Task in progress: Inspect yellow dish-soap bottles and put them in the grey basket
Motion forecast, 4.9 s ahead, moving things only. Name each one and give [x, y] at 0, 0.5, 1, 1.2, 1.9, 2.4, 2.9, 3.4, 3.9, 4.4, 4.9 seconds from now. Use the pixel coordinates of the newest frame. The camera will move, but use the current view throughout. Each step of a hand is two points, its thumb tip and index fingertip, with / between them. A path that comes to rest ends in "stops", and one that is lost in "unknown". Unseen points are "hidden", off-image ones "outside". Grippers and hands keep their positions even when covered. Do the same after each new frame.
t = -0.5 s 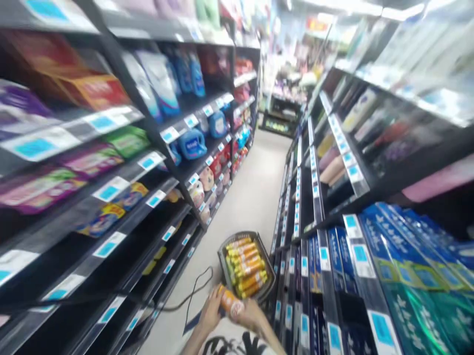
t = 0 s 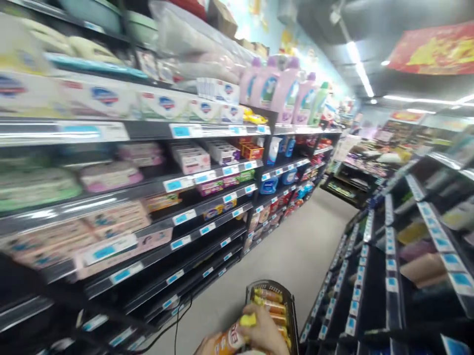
yellow dish-soap bottle: [231, 338] [233, 334] outside outside outside outside [254, 351] [255, 348] [258, 351] outside outside
right hand: [241, 333]/[242, 316] outside/[226, 337] outside outside/[244, 354] [261, 336]/outside [261, 332]/outside [264, 322]/[242, 337] [264, 322]/[244, 338] [269, 319]/[249, 335] [261, 323]/outside [265, 320]/[250, 318]

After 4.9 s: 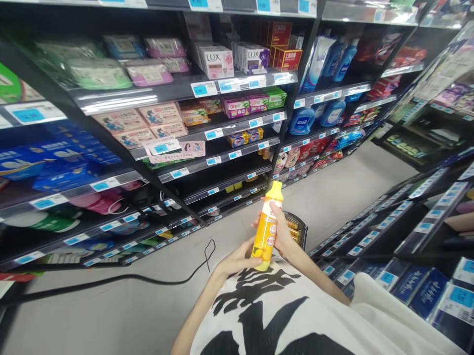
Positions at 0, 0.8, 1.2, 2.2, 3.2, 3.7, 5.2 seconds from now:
left hand: [262, 262]/[270, 238] [260, 249]/[270, 238] [258, 259]/[270, 237] [259, 265]/[266, 235] [262, 259]/[267, 238] stops
right hand: [274, 201]/[263, 202] [273, 203]/[262, 198] [273, 210]/[261, 202] [268, 208]/[257, 205] [274, 204]/[263, 206] stops

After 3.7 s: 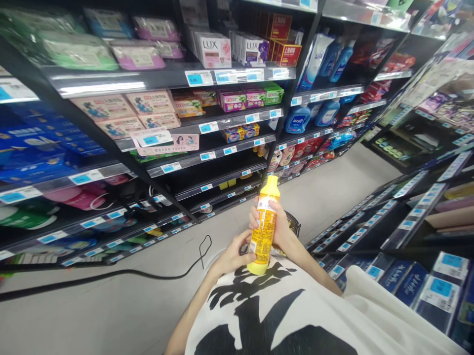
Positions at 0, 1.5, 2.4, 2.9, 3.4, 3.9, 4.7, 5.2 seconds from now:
right hand: [270, 200]/[258, 202] [269, 199]/[258, 202] [267, 201]/[258, 204] [268, 200]/[259, 204] [268, 200]/[259, 204] [267, 200]/[258, 203] [254, 205]/[251, 208] [253, 204]/[252, 206]

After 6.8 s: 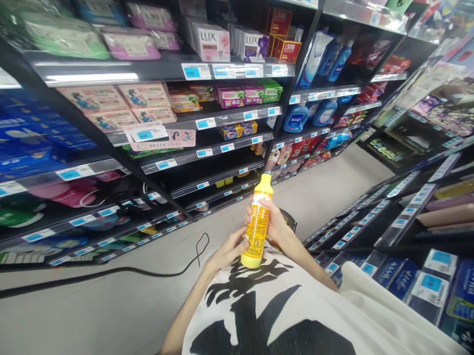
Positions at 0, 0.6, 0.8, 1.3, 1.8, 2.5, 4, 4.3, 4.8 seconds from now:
yellow dish-soap bottle: [258, 222] [259, 222] [259, 222] [258, 221] [258, 221] [255, 219] [248, 218] stops
left hand: [248, 242]/[258, 230] [249, 242]/[257, 231] [249, 242]/[257, 231] [251, 250]/[257, 230] [259, 252]/[252, 228] [252, 239]/[255, 224] [245, 230]/[254, 225] stops
right hand: [260, 201]/[252, 201] [260, 201]/[253, 201] [260, 201]/[252, 201] [264, 200]/[254, 196] [264, 195]/[257, 194] [255, 197]/[253, 198] [245, 208]/[246, 199] stops

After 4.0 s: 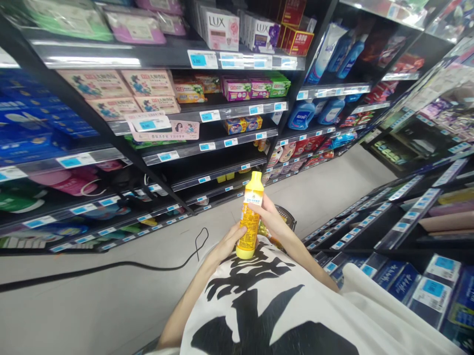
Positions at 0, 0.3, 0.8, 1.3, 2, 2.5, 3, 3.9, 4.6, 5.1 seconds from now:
yellow dish-soap bottle: [250, 215] [250, 215] [250, 215] [250, 215] [250, 215] [250, 215] [251, 216] [251, 216] [255, 215] [261, 204]
left hand: [247, 226]/[256, 222] [247, 227]/[255, 222] [247, 226]/[255, 223] [251, 233]/[255, 228] [254, 238]/[254, 233] [255, 238]/[255, 235] [255, 239]/[256, 235] [255, 238]/[256, 234] [259, 236]/[256, 227] [262, 221]/[257, 213]
right hand: [248, 204]/[249, 196] [248, 205]/[249, 196] [248, 205]/[249, 196] [248, 205]/[250, 195] [257, 195]/[251, 193] [255, 196]/[251, 192] [254, 198]/[251, 192] [253, 198]/[252, 192] [251, 198]/[254, 196] [256, 201]/[263, 196]

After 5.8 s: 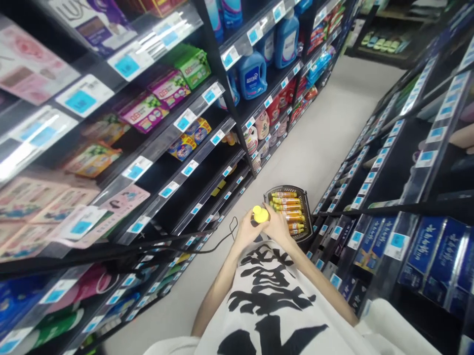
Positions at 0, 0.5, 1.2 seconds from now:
yellow dish-soap bottle: [258, 216] [236, 178] hidden
left hand: [268, 223]/[262, 210] [233, 176]/[227, 172] unknown
right hand: [262, 222]/[262, 204] [265, 208]/[267, 206] [253, 216]/[254, 219]

